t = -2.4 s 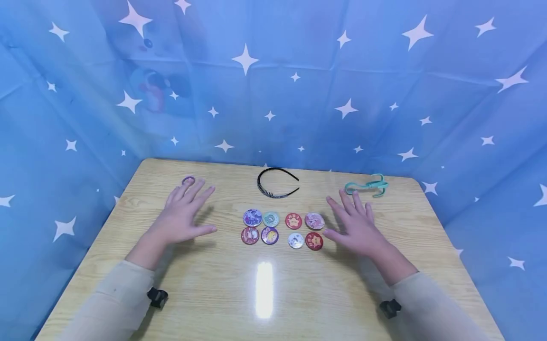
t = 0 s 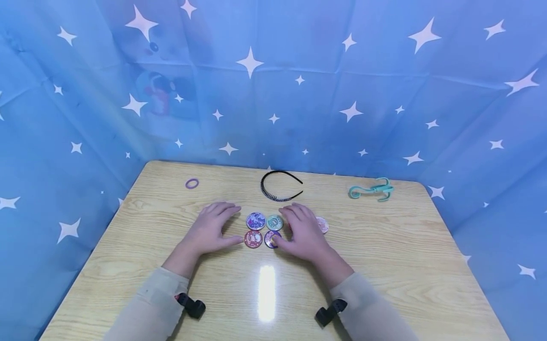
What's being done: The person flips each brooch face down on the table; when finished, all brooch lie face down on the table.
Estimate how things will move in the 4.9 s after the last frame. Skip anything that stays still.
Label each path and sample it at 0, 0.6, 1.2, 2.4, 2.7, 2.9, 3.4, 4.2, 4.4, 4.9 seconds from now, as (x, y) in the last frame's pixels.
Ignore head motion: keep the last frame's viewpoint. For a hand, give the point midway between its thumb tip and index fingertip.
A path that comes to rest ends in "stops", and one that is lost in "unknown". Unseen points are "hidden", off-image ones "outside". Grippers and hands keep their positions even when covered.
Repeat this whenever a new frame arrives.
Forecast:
right hand: (283, 223) (271, 223) (266, 220) stops

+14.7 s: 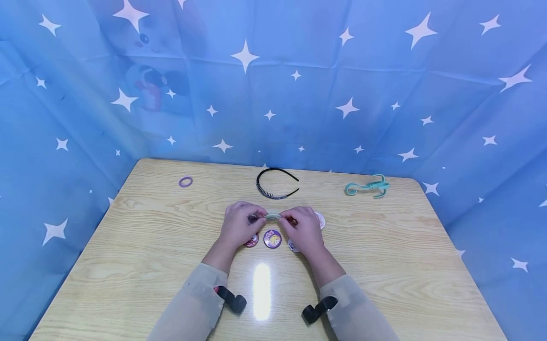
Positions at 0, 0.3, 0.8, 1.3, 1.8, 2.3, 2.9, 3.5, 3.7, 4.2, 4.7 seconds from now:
left hand: (273, 218) (274, 218) (275, 218) (276, 219) (275, 219) (274, 219) (274, 217) (278, 217) (282, 220) (298, 224) (302, 221)
right hand: (286, 218) (286, 218) (285, 218) (284, 219) (284, 221) (284, 223) (291, 220) (301, 210) (306, 207) (313, 218) (308, 221)

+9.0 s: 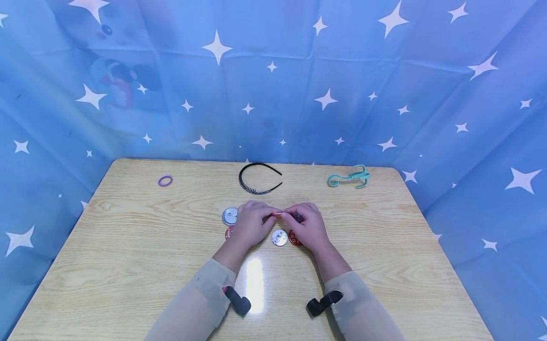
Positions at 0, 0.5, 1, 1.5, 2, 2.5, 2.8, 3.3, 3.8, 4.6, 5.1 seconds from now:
left hand: (286, 214) (287, 218) (287, 219) (287, 219) (285, 219) (287, 219) (284, 216) (298, 219) stops
right hand: (290, 214) (290, 216) (288, 218) (288, 220) (293, 214) (307, 211) stops

